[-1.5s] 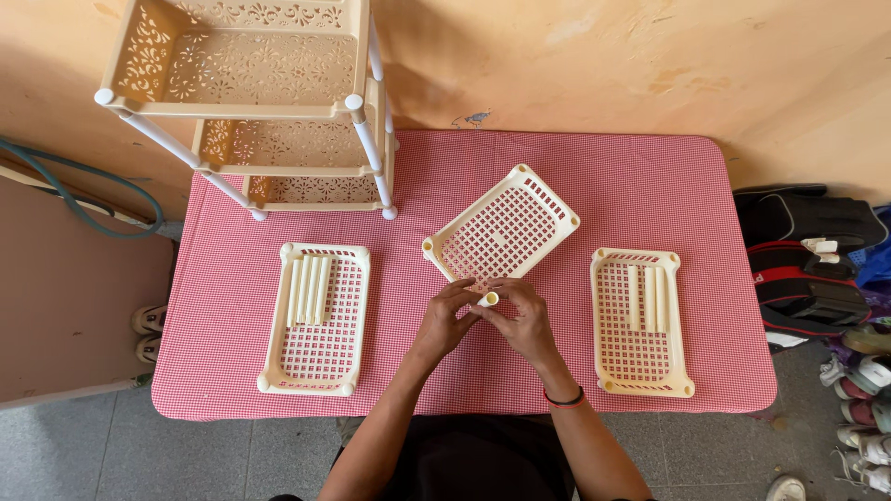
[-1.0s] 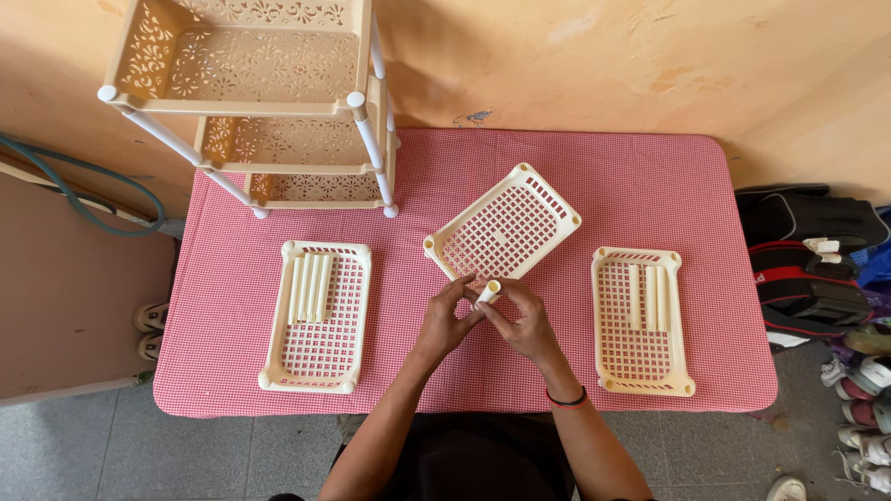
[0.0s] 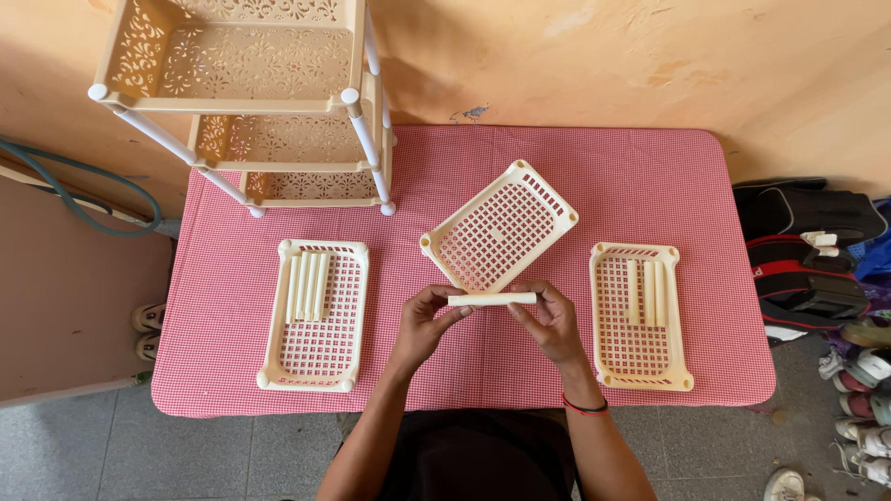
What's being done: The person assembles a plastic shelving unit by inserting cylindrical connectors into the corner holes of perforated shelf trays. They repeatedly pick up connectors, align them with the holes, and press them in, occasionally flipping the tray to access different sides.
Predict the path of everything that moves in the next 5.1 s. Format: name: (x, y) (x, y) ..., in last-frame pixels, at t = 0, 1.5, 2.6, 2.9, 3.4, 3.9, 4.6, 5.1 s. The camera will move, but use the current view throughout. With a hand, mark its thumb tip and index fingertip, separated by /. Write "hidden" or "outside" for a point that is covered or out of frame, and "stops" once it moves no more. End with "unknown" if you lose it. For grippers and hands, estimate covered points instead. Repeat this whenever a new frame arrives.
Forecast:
cream plastic connector tube: (491, 299) (495, 308) (481, 298) (497, 319) (490, 301) (542, 297) (620, 294) (640, 283)
left hand: (468, 311)/(465, 299) (498, 319)/(499, 300) (474, 312)/(470, 296) (499, 328)/(497, 313) (496, 310)/(490, 292) (543, 289)/(543, 259) (626, 293)/(630, 257) (643, 295)/(642, 268)
right hand: (512, 306)/(512, 294) (497, 319)/(503, 300) (511, 307)/(506, 291) (496, 315)/(495, 294) (498, 321)/(499, 309) (546, 336)/(553, 318) (631, 320)/(637, 318) (646, 311)/(654, 311)

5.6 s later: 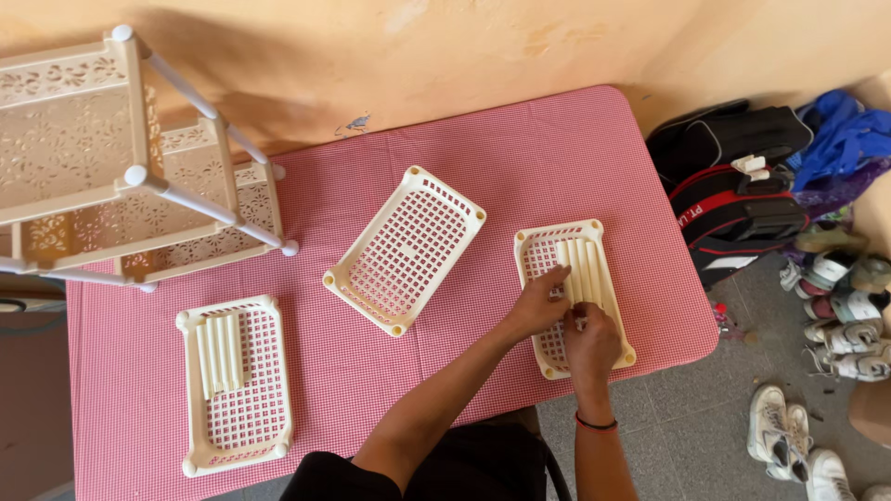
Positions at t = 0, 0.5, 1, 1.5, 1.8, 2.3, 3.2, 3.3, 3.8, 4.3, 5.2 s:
cream plastic connector tube: (565, 273) (547, 290) stops
cream perforated shelf tray with legs: (405, 250) (405, 250) (405, 250) (403, 257) (397, 264) (397, 274) (409, 300) stops
left hand: (565, 300)/(567, 266) (478, 367)/(488, 345) (380, 371)/(344, 341) (384, 374)/(348, 330) (352, 363)/(311, 325) (333, 353)/(310, 323) (323, 342)/(302, 315) (335, 341)/(299, 316) (379, 370)/(335, 329) (407, 401)/(368, 348) (340, 358)/(346, 331)
right hand: (569, 309)/(580, 309) (540, 325)/(548, 317) (456, 291)/(466, 266) (442, 260)/(463, 228) (447, 286)/(463, 255) (446, 322)/(468, 286) (445, 337)/(446, 318) (443, 340)/(446, 320) (446, 346)/(466, 323) (475, 306)/(473, 282) (456, 345)/(445, 333)

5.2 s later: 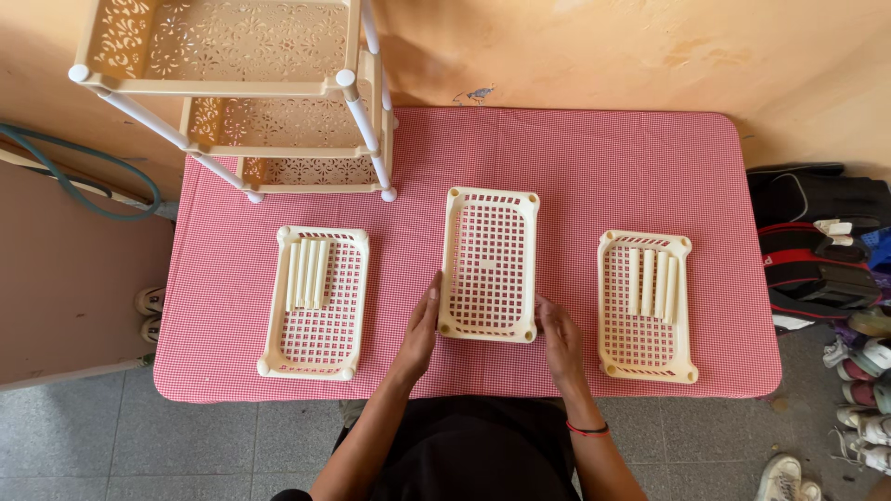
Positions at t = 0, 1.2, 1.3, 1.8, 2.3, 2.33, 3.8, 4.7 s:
cream perforated shelf tray with legs: (489, 264) (482, 265) (483, 265) (485, 257) (490, 263) (492, 264) (500, 278) (501, 277)
left hand: (437, 294)/(439, 275) (473, 356)/(421, 324) (474, 356)/(423, 321) (442, 302)/(390, 272) (426, 300)/(415, 273) (430, 306)/(418, 276) (435, 308)/(412, 269) (441, 307)/(415, 261)
right hand: (544, 308)/(531, 297) (513, 212)/(528, 181) (516, 214)/(525, 188) (544, 252)/(560, 226) (544, 293)/(571, 262) (544, 294)/(571, 264) (561, 305)/(591, 276) (555, 302)/(593, 271)

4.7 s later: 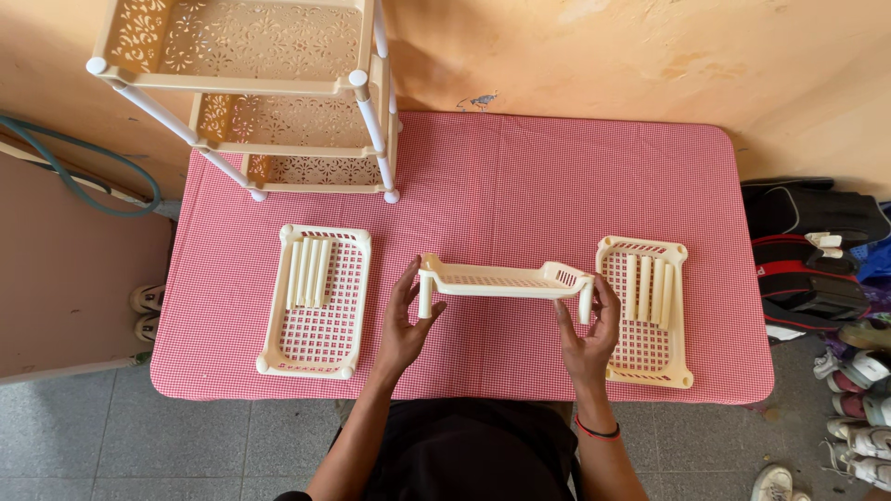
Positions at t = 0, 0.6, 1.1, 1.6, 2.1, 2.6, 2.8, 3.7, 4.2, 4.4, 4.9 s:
cream perforated shelf tray with legs: (504, 280) (500, 276) (494, 268) (494, 272) (478, 273) (490, 269) (484, 266) (488, 285) (492, 279) stops
left hand: (443, 309)/(419, 263) (445, 314)/(438, 288) (481, 311)/(478, 286) (462, 313)/(415, 258) (454, 310)/(441, 273) (494, 315)/(500, 281) (499, 314)/(507, 281) (429, 297)/(368, 244) (433, 303)/(405, 267) (439, 303)/(409, 266) (450, 301)/(428, 272)
right hand: (557, 304)/(595, 275) (551, 304)/(593, 274) (468, 359)/(509, 293) (516, 345)/(543, 281) (522, 325)/(564, 272) (505, 320)/(516, 290) (509, 312)/(520, 286) (553, 319)/(583, 287) (546, 316)/(608, 275) (535, 301)/(573, 268) (503, 311)/(521, 275)

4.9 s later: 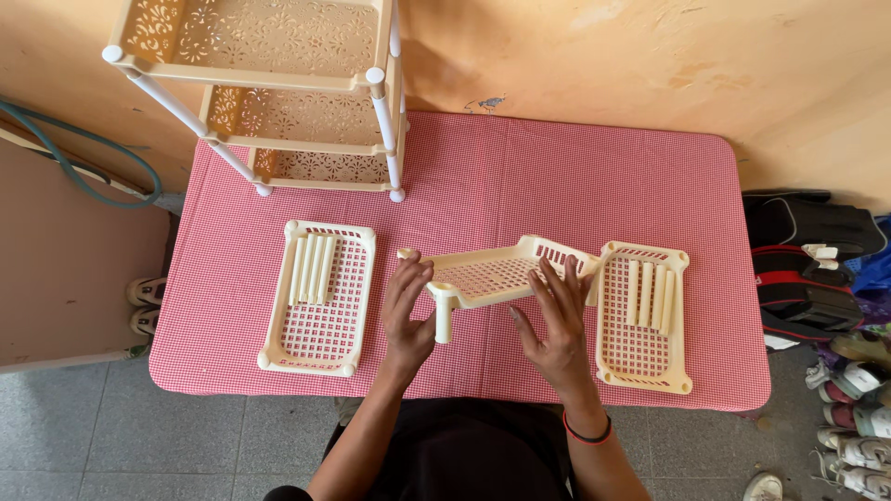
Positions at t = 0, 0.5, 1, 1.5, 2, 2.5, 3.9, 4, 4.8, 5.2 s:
cream perforated shelf tray with legs: (498, 274) (493, 265) (500, 272) (500, 285) (485, 281) (474, 273) (492, 288) (491, 293) (499, 306) (485, 265)
left hand: (456, 300)/(436, 270) (475, 300)/(465, 274) (472, 302)/(449, 264) (458, 312)/(452, 275) (467, 306)/(473, 284) (473, 310)/(506, 289) (438, 289)/(403, 241) (436, 286)/(404, 243) (442, 292)/(416, 250) (418, 269)/(395, 236)
right hand: (510, 311)/(529, 276) (461, 357)/(497, 295) (504, 347)/(540, 287) (554, 346)/(585, 284) (522, 325)/(565, 275) (500, 346)/(547, 289) (564, 299)/(587, 257) (569, 292)/(583, 258) (579, 280)/(582, 257) (585, 307)/(571, 269)

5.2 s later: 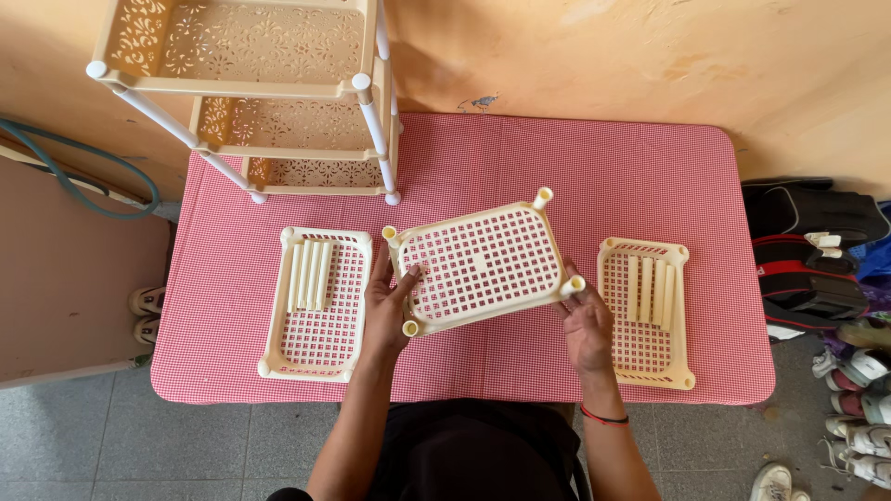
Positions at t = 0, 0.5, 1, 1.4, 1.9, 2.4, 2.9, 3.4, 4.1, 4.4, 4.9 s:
cream perforated shelf tray with legs: (480, 264) (493, 264) (495, 254) (495, 261) (490, 275) (487, 277) (487, 278) (486, 277) (480, 280) (483, 271) (483, 272)
left hand: (414, 270)/(390, 238) (443, 287)/(394, 266) (453, 292)/(402, 275) (424, 311)/(425, 271) (459, 303)/(436, 260) (460, 302)/(437, 264) (454, 296)/(439, 269) (456, 279)/(438, 246) (459, 313)/(385, 275) (438, 295)/(390, 263) (424, 302)/(407, 287)
right hand: (581, 304)/(567, 267) (534, 290)/(565, 256) (523, 292)/(550, 258) (534, 287)/(541, 249) (530, 290)/(535, 255) (521, 307)/(523, 281) (530, 304)/(530, 284) (498, 347)/(526, 294) (547, 303)/(553, 285) (552, 280)/(554, 265) (562, 268)/(567, 255)

